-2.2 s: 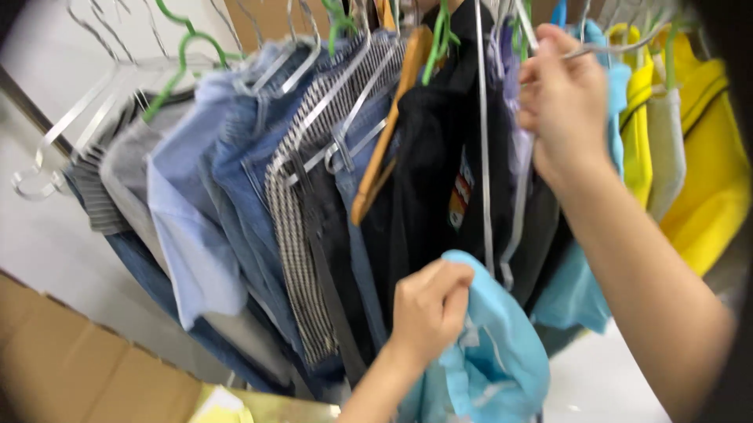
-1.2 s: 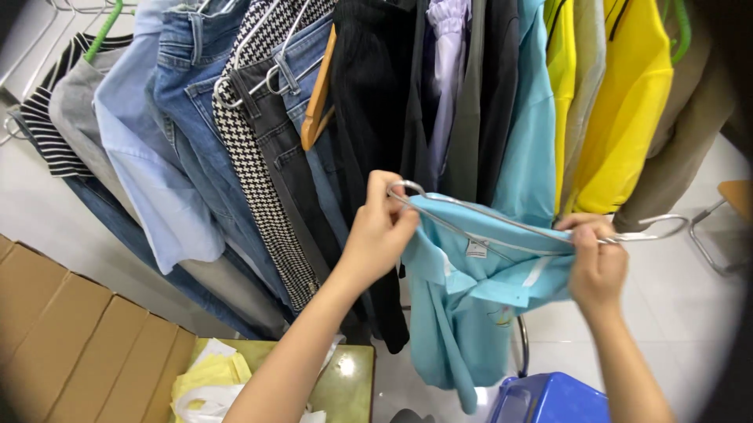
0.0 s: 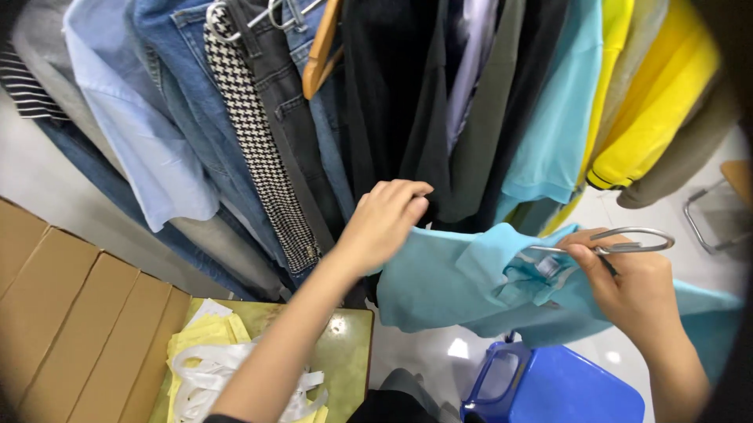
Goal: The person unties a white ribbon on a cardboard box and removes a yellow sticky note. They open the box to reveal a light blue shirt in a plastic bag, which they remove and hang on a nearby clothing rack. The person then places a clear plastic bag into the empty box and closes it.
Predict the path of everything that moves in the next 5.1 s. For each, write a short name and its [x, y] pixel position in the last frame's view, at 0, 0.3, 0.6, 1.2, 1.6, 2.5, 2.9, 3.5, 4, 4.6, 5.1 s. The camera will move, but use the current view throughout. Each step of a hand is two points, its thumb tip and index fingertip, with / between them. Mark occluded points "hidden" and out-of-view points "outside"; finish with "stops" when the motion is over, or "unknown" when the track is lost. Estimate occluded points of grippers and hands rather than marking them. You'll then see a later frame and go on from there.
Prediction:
light blue polo shirt: [518, 288] [500, 291] [499, 298] [531, 311] [500, 291] [456, 295] [465, 301] [480, 272] [481, 300] [504, 361] [523, 284]
silver wire hanger: [576, 248] [596, 252] [571, 252] [567, 239] [529, 233] [475, 216] [474, 210] [471, 185] [506, 217] [460, 248] [520, 136]
left hand: [422, 201]/[429, 192] [408, 205]/[412, 245] [399, 192]/[370, 214] [427, 232]/[427, 230] [405, 216]/[405, 217] [373, 212]/[381, 206] [370, 209]/[380, 204] [363, 203]/[375, 201] [399, 200]/[413, 195] [398, 196]/[418, 184] [408, 88]/[420, 61]
right hand: [574, 246]/[570, 257] [621, 241]/[604, 255] [590, 249]/[578, 259] [579, 238]/[568, 240] [618, 248]/[595, 292] [584, 279]/[567, 309] [637, 240]/[632, 264] [740, 243]/[736, 212] [671, 362]/[644, 358] outside/[571, 406] unknown

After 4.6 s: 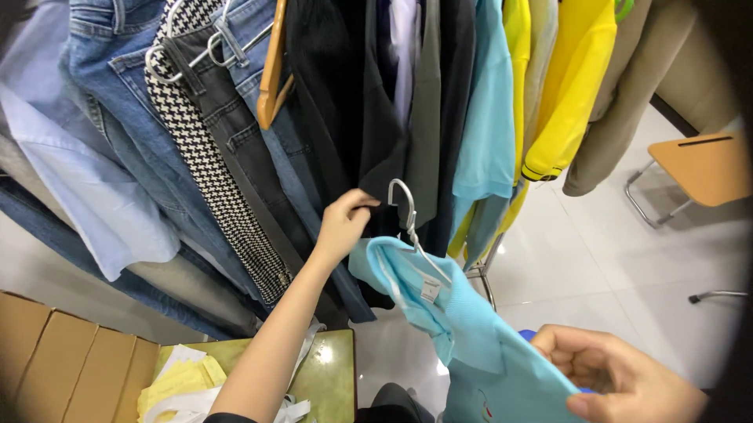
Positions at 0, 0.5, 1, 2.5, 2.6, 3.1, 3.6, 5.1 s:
light blue polo shirt: [476, 352] [483, 277] [489, 203] [383, 82] [387, 89] [349, 184] hidden hidden
silver wire hanger: [418, 250] [454, 143] [496, 17] outside outside hidden hidden hidden
left hand: [362, 212]/[379, 199] [354, 111]/[363, 86] [353, 82]/[356, 72] [389, 209]/[394, 214] [375, 229]/[385, 222] outside outside unknown

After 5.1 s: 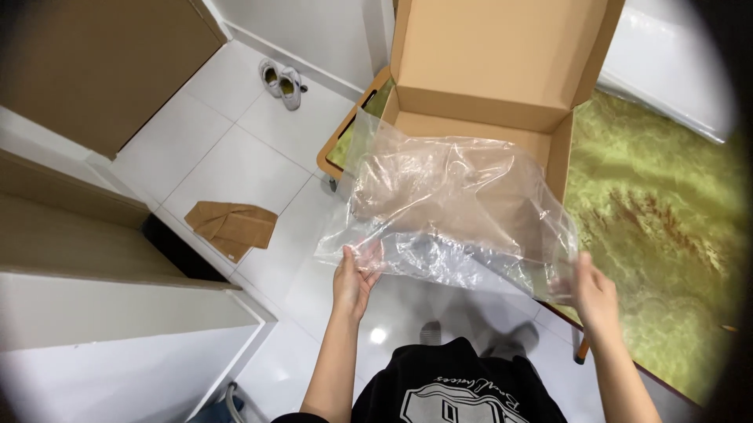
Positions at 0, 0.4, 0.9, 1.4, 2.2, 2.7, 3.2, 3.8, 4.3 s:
clear plastic zip bag: [447, 211] [464, 213] [473, 227] [481, 240] [485, 224] [468, 188] [460, 224] [449, 214] [459, 215]
left hand: [345, 246]/[367, 242] [325, 252]/[332, 239] [348, 220]/[354, 218] [349, 258]/[349, 260] [346, 183]/[350, 183] [327, 89]/[325, 91] [360, 166]/[357, 167] [334, 169]/[336, 176] [351, 147]/[350, 151]
right hand: [583, 252]/[558, 261] [597, 263]/[598, 258] [598, 217]/[580, 243] [597, 237]/[593, 232] [598, 177]/[589, 186] [618, 177]/[601, 187] [585, 225]/[575, 231] [571, 211]/[563, 215] [582, 205]/[573, 208]

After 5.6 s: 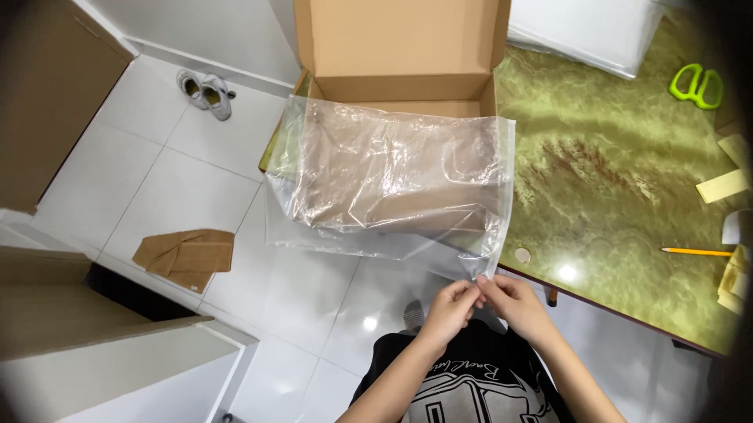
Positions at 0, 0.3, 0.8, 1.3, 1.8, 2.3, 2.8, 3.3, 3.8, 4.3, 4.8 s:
clear plastic zip bag: [394, 182] [394, 183] [370, 180] [367, 192] [386, 204] [388, 207] [454, 190] [471, 190] [587, 182] [556, 109] [441, 197]
left hand: [479, 288]/[482, 299] [482, 283]/[482, 295] [467, 251]/[473, 268] [458, 257]/[459, 277] [388, 296]/[381, 327] [467, 290]/[471, 268] [327, 251]/[328, 237] [382, 209]/[383, 201] [575, 49]/[590, 50] outside [367, 168]/[352, 189]
right hand: [477, 278]/[482, 304] [482, 273]/[486, 299] [470, 235]/[470, 262] [452, 237]/[450, 262] [537, 168]/[529, 189] [483, 228]/[486, 223] [567, 208]/[568, 204] [603, 196]/[597, 189] outside outside/[703, 21] [540, 78]/[564, 64]

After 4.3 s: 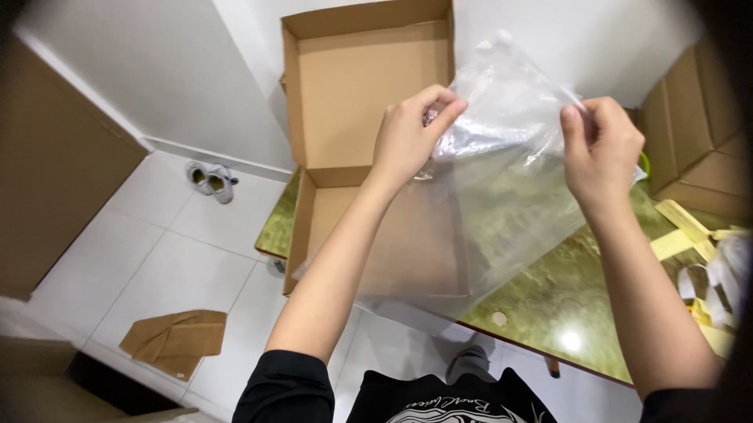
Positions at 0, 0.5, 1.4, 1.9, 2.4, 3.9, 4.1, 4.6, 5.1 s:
clear plastic zip bag: [482, 188] [411, 264] [397, 268] [447, 245] [461, 255] [499, 253] [552, 211] [570, 187] [578, 102]
left hand: [464, 103]/[459, 115] [347, 240]/[335, 260] [313, 241]/[310, 267] [306, 219]/[330, 203] [371, 258]/[380, 262] [427, 245]/[422, 217] [502, 212]/[515, 198] [564, 141]/[566, 150] [482, 124]/[483, 115]
right hand: [570, 107]/[575, 124] [483, 161]/[501, 150] [488, 295]/[479, 295] [573, 220]/[577, 194] [541, 233]/[547, 213] [570, 307]/[561, 297] [610, 283]/[656, 258] [590, 209]/[580, 211] [608, 121]/[600, 123]

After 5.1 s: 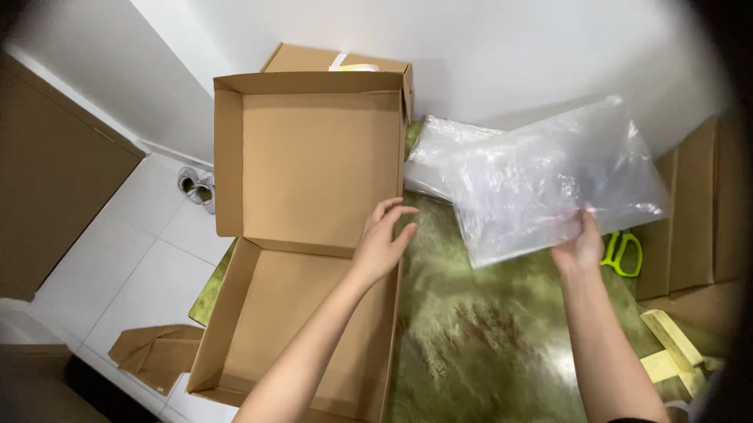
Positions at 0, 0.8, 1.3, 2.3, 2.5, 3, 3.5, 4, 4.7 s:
clear plastic zip bag: [553, 182] [490, 165] [486, 154] [475, 175] stops
cardboard box with hinged lid: [308, 244] [308, 244] [308, 244] [331, 244] [321, 248] [298, 268] [268, 341] [316, 306] [315, 385]
left hand: [412, 228]/[417, 214] [410, 244]/[414, 233] [411, 244]/[414, 234] [287, 367]/[274, 351] [261, 384]/[242, 371] [267, 390]/[245, 370] [202, 386]/[197, 371] [217, 393]/[227, 373] outside/[142, 373]
right hand: [588, 210]/[581, 207] [507, 215]/[490, 232] [532, 205]/[523, 214] [403, 174]/[401, 160] [397, 189]/[412, 168] [365, 242]/[386, 220] [364, 358]/[356, 353] [410, 369]/[402, 361] [466, 404]/[451, 345]

